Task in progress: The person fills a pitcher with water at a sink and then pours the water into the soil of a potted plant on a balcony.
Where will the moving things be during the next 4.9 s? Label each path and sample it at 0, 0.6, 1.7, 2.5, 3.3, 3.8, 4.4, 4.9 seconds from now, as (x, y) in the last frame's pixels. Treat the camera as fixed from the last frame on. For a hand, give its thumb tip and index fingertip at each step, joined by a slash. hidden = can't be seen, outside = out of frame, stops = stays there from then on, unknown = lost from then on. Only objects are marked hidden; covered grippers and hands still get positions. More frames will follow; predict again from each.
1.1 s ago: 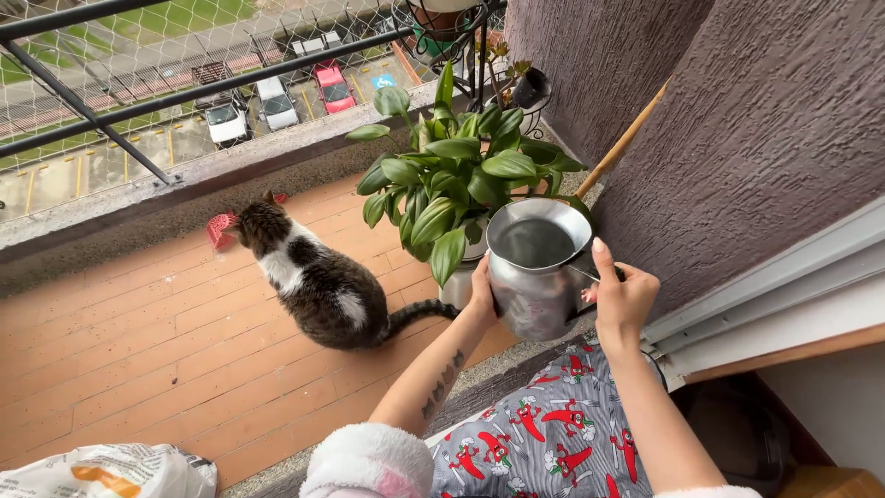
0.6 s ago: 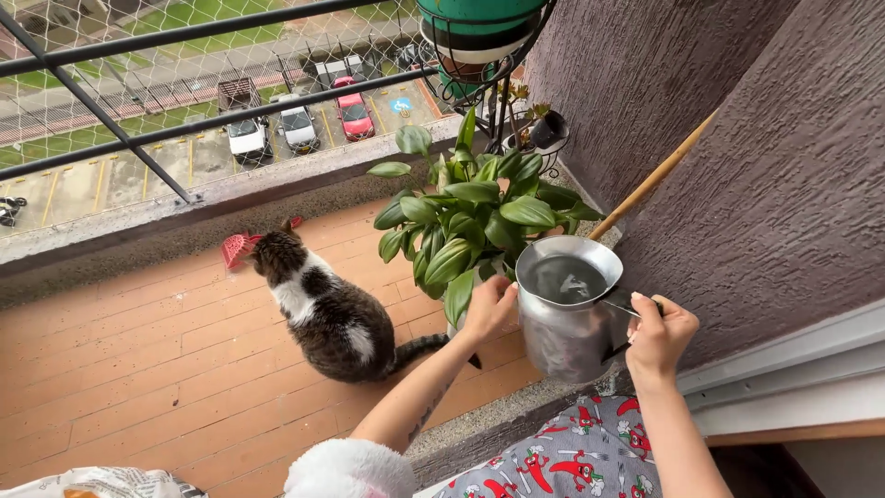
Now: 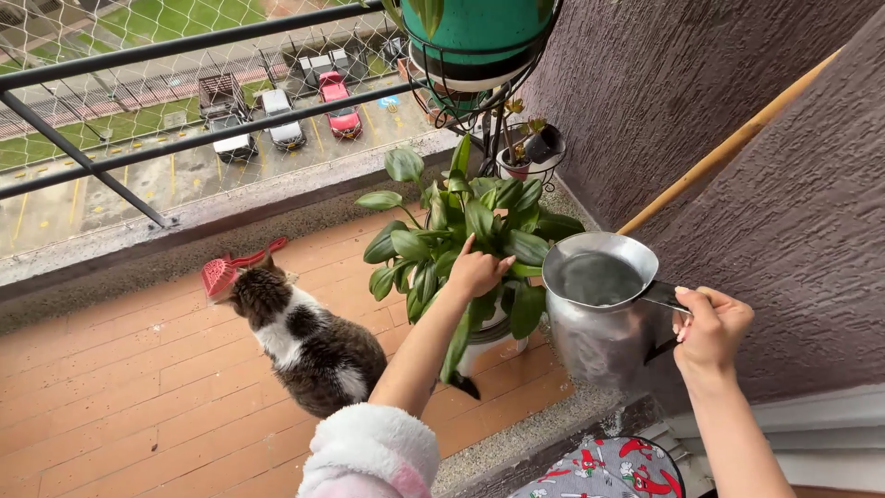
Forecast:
metal pitcher with black handle: (602, 311) (564, 292) (544, 272) (544, 273) (551, 277) (548, 279) (567, 311) (585, 350)
left hand: (512, 258)/(492, 270) (479, 278)/(466, 274) (482, 284)/(472, 280) (482, 285)/(473, 280) (482, 285)/(475, 280) (489, 284)/(478, 279) (501, 284)/(489, 263) (510, 314)/(494, 314)
right hand: (678, 292)/(690, 329) (617, 262)/(633, 288) (583, 230)/(598, 251) (582, 234)/(595, 253) (587, 236)/(595, 257) (589, 242)/(599, 264) (632, 294)/(636, 314) (666, 346)/(666, 371)

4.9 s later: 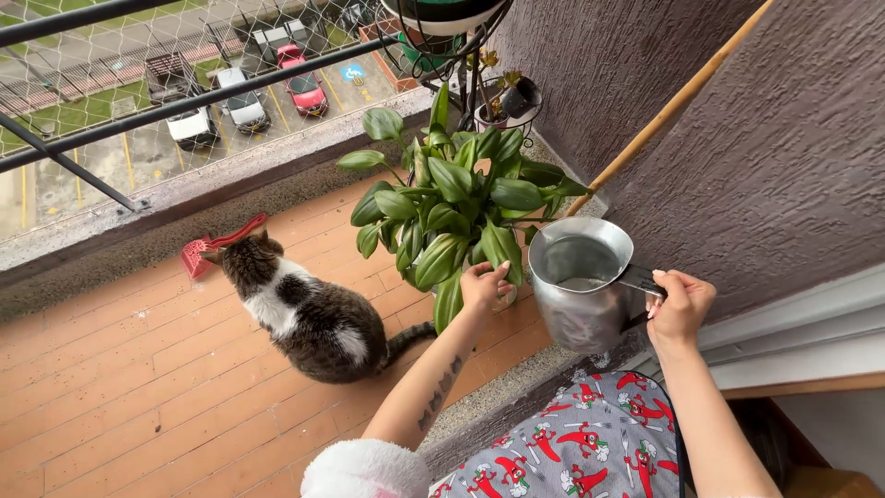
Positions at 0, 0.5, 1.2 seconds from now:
metal pitcher with black handle: (579, 285) (585, 295) (597, 322)
left hand: (504, 262)/(489, 265) (502, 268)/(510, 287) (570, 274)/(566, 299)
right hand: (655, 273)/(656, 295) (666, 290)/(665, 315) (665, 322)/(679, 356)

